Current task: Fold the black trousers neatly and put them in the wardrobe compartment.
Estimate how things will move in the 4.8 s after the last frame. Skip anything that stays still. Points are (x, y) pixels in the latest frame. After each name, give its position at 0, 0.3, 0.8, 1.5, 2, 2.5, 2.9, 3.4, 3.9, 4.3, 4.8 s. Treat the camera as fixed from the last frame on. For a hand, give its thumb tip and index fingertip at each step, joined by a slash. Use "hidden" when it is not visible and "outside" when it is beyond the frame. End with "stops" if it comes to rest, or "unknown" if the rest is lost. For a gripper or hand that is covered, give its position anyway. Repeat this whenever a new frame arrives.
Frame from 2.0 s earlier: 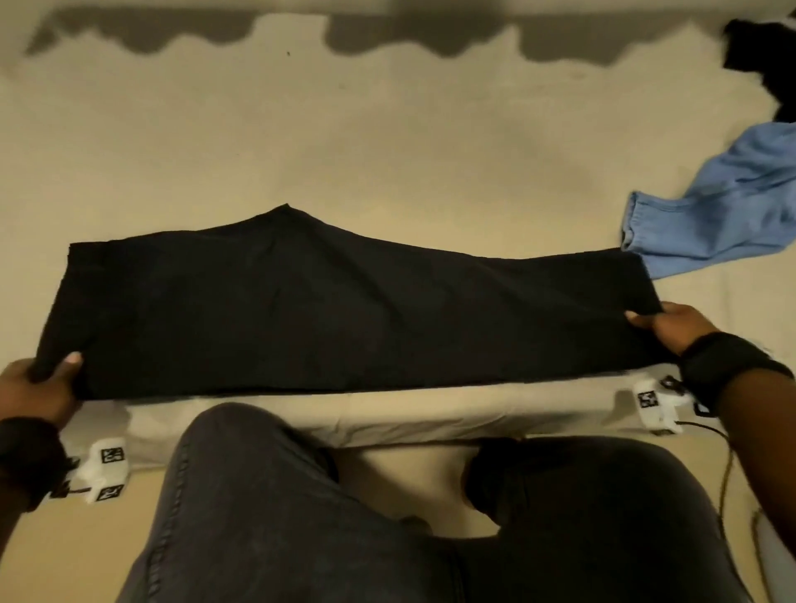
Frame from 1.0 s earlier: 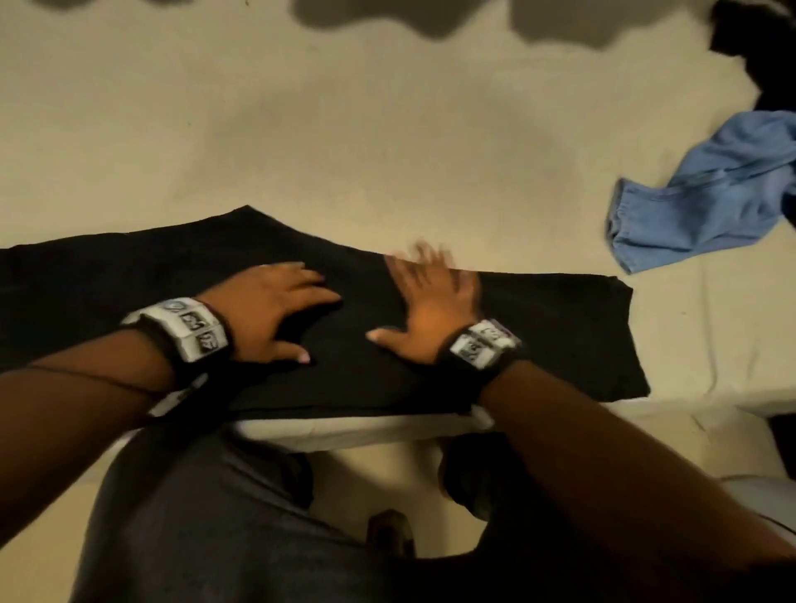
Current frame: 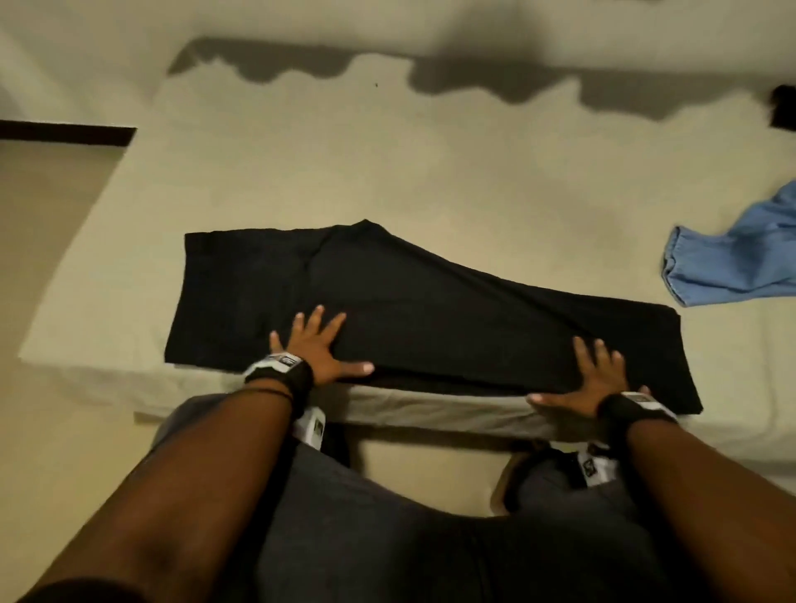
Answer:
black trousers: (398, 317) (392, 323) (395, 326) (485, 324) (489, 319) (480, 318) (473, 318) (557, 313) (625, 337) (623, 332) (516, 320)
left hand: (370, 364)/(344, 315) (213, 309)/(167, 346) (317, 284)/(307, 265) (430, 355)/(421, 319) (460, 349)/(425, 293) (465, 359)/(448, 284) (410, 310)/(365, 291) (529, 308)/(534, 287) (541, 376)/(545, 353) (525, 363)/(527, 341) (409, 283)/(413, 298)
right hand: (531, 393)/(582, 336) (538, 342)/(589, 304) (487, 346)/(501, 326) (528, 347)/(538, 330) (481, 346)/(527, 305) (473, 339)/(509, 286) (466, 341)/(491, 281) (543, 350)/(571, 304) (733, 390)/(692, 382) (690, 363)/(687, 367) (431, 386)/(444, 321)

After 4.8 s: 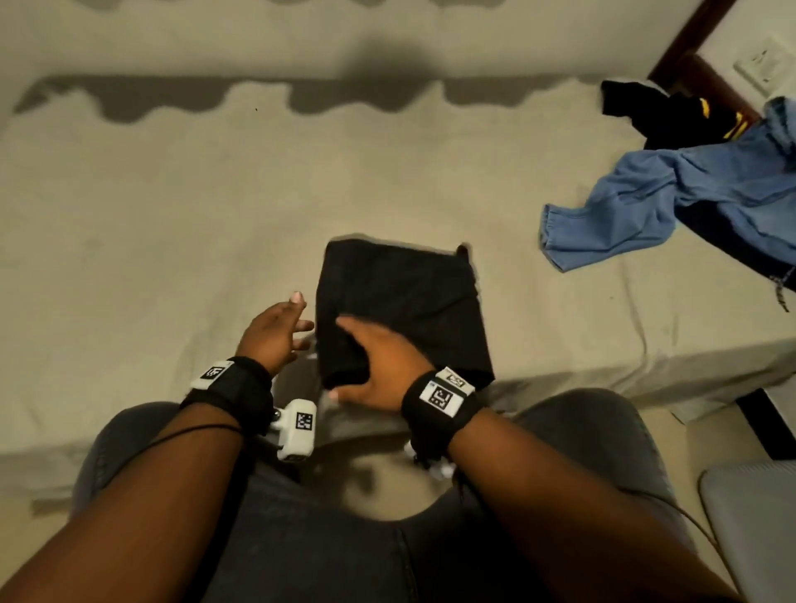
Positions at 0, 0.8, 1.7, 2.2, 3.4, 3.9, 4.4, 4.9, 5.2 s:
black trousers: (404, 308) (392, 326) (386, 326) (380, 324) (388, 330) (376, 322) (377, 318) (379, 296) (371, 318)
left hand: (300, 293)/(311, 307) (368, 290)/(333, 280) (337, 295)/(321, 266) (438, 381)/(453, 347) (367, 409)/(317, 324) (395, 425)/(372, 335) (397, 406)/(371, 325) (346, 321)/(340, 334) (318, 317)/(314, 297)
right hand: (334, 388)/(340, 323) (469, 299)/(462, 283) (451, 286)/(454, 284) (445, 281)/(453, 284) (435, 360)/(474, 316) (428, 356)/(467, 312) (431, 346)/(472, 311) (478, 335)/(509, 302) (433, 345)/(445, 307)

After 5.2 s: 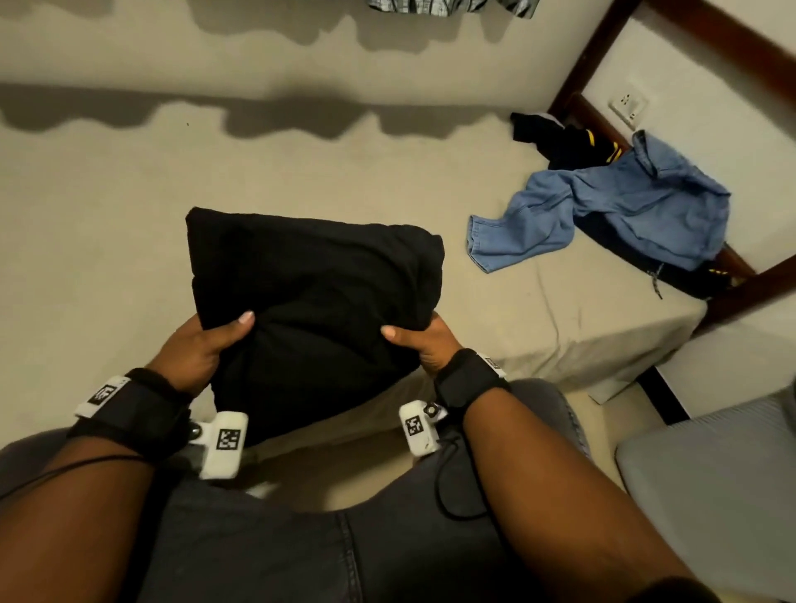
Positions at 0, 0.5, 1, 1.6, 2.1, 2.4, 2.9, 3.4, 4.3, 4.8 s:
black trousers: (313, 311) (314, 325) (315, 323) (315, 327) (313, 328) (309, 326) (310, 325) (310, 323) stops
left hand: (261, 311)/(256, 293) (265, 339)/(233, 339) (254, 368)/(214, 351) (242, 409)/(226, 419) (249, 415)/(227, 424) (260, 351)/(239, 363) (233, 308)/(232, 329) (237, 256)/(237, 274) (242, 247)/(246, 255) (248, 252)/(234, 262)
right hand: (373, 332)/(383, 300) (390, 311)/(410, 332) (394, 342)/(414, 333) (415, 354)/(420, 354) (412, 351)/(416, 357) (362, 327)/(375, 320) (372, 294)/(377, 302) (350, 248)/(359, 270) (341, 232)/(350, 249) (346, 243)/(355, 255)

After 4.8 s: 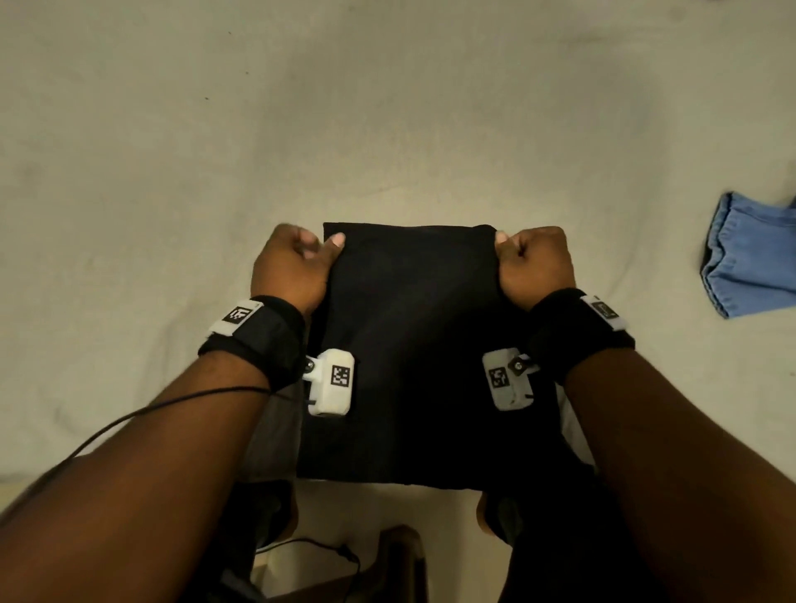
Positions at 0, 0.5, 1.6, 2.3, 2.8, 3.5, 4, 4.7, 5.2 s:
black trousers: (413, 354) (417, 351) (424, 417) (432, 374) (445, 338) hidden hidden hidden hidden
left hand: (339, 231)/(317, 241) (396, 383)/(382, 248) (383, 502)/(345, 403) (385, 339)/(358, 322) (401, 351)/(369, 315) unknown
right hand: (496, 232)/(508, 263) (434, 367)/(461, 239) (456, 507)/(494, 418) (488, 356)/(522, 338) (483, 342)/(515, 286) unknown

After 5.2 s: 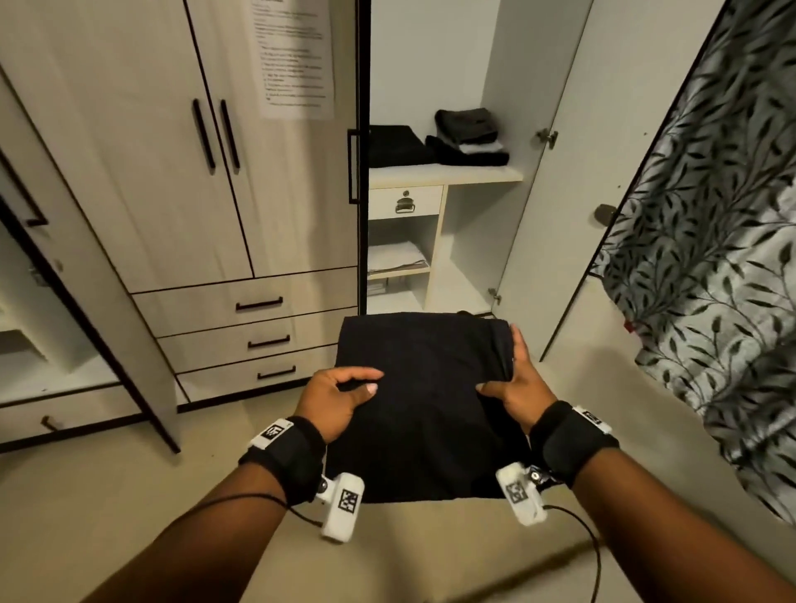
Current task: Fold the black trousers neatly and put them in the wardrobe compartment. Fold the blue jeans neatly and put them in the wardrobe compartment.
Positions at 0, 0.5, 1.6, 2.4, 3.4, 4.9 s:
black trousers: (425, 405) (454, 267) (425, 119) (406, 131) (405, 135) hidden
left hand: (375, 388)/(384, 375) (415, 283)/(424, 262) (397, 127)/(400, 112) (408, 158)/(388, 146) (421, 188)/(406, 172) (498, 386)/(506, 389)
right hand: (473, 386)/(507, 322) (478, 271)/(485, 234) (434, 117)/(434, 98) (403, 151)/(394, 137) (415, 186)/(408, 171) (532, 467)/(537, 476)

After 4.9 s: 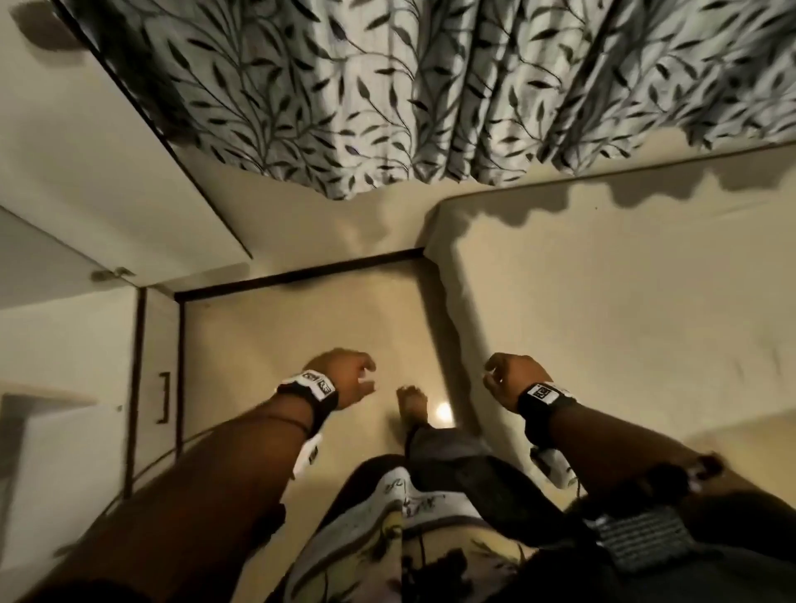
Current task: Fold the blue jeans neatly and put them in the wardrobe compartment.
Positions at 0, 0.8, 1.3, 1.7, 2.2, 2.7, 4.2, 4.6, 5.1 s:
blue jeans: hidden outside outside outside outside outside (725, 331) (659, 334) (609, 329)
left hand: (378, 385)/(374, 370) outside outside outside outside outside (792, 329)/(778, 338) (793, 352)/(766, 351) (757, 382)/(742, 350)
right hand: (484, 377)/(487, 372) outside outside outside outside outside outside outside/(790, 356) (763, 367)/(755, 354)

